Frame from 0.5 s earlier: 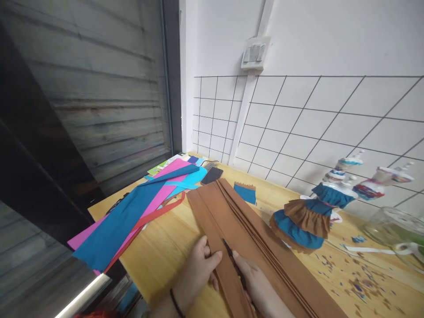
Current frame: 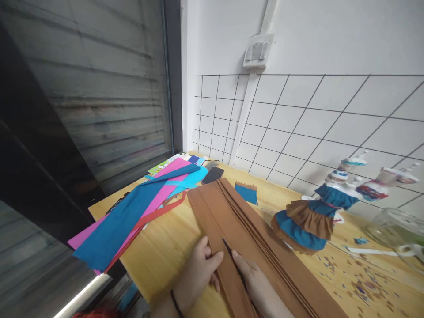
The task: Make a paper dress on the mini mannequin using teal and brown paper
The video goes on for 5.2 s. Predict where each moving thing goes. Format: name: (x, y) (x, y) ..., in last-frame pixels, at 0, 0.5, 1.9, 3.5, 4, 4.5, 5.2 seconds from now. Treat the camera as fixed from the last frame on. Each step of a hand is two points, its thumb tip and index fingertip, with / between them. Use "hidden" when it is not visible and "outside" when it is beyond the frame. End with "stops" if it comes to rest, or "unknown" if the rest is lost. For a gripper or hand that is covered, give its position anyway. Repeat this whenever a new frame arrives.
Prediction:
small scissors with yellow-black handles: (233, 257) hidden (226, 242) (224, 239) (220, 234) (220, 233) (219, 230)
brown paper strip: (232, 290) (232, 287) (229, 279) (220, 261) stops
left hand: (229, 252)/(222, 243) (230, 253)/(222, 245) (230, 252)/(223, 244) (213, 220)/(208, 216) stops

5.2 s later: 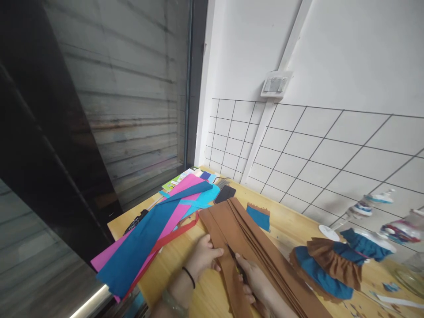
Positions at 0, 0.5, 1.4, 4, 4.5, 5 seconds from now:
small scissors with yellow-black handles: (236, 260) (234, 257) (231, 251) (223, 244) stops
brown paper strip: (236, 294) (235, 292) (235, 289) (225, 283) stops
left hand: (230, 250)/(222, 241) (230, 252)/(222, 241) (230, 251)/(222, 240) (212, 233)/(209, 238) stops
right hand: (232, 252)/(234, 270) (230, 249)/(231, 269) (227, 244)/(225, 263) (221, 240)/(218, 254) (219, 239)/(216, 253) (216, 240)/(213, 249)

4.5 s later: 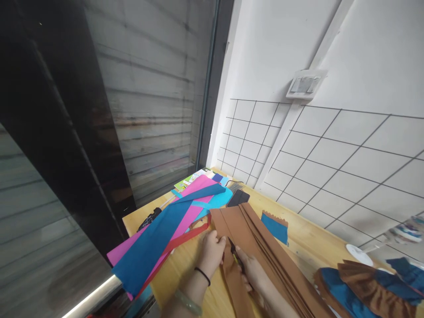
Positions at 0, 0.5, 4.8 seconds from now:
brown paper strip: (238, 294) (238, 294) (229, 278)
left hand: (224, 238)/(223, 244) (224, 238)/(223, 244) (219, 224)/(218, 229)

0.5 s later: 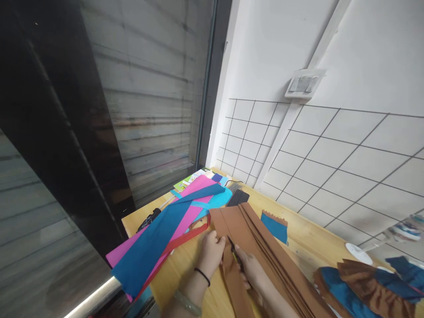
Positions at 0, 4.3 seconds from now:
brown paper strip: (238, 294) (229, 279)
left hand: (224, 238)/(223, 244) (218, 224)/(218, 229)

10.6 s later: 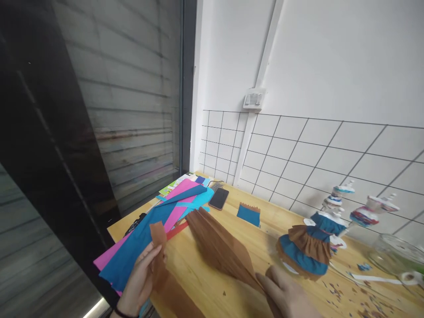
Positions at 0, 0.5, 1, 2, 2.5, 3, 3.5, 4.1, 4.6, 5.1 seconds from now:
large brown paper sheet: hidden (150, 209) (156, 224) (194, 232) stops
brown paper strip: (174, 296) (177, 287) (179, 279) (314, 286) (348, 314) outside outside outside stops
mini mannequin in teal and brown dress: (311, 241) (311, 241) (311, 241) (311, 241) (311, 241) (311, 241) (306, 240) (309, 256) (318, 267) (319, 269)

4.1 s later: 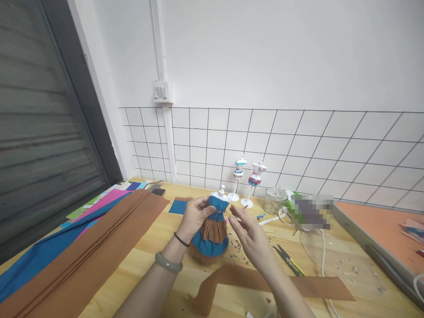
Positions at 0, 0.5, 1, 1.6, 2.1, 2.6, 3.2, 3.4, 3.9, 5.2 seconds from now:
mini mannequin in teal and brown dress: (213, 229) (217, 236) (218, 237) (219, 237) (220, 238) (217, 239) (217, 242) (217, 241) (215, 242) (200, 235)
left hand: (218, 208)/(218, 200) (222, 215)/(222, 200) (220, 216)/(216, 195) (219, 217)/(226, 216) (218, 218)/(225, 216) (217, 217)/(226, 212) (219, 221)/(226, 215) (219, 222)/(225, 218) (220, 224)/(226, 213) (196, 200)/(203, 205)
right hand: (230, 217)/(226, 207) (226, 219)/(218, 213) (226, 220)/(218, 213) (226, 222)/(219, 221) (227, 222)/(220, 219) (227, 222)/(218, 220) (224, 226)/(218, 219) (222, 226)/(217, 217) (221, 228)/(217, 225) (215, 237)/(215, 219)

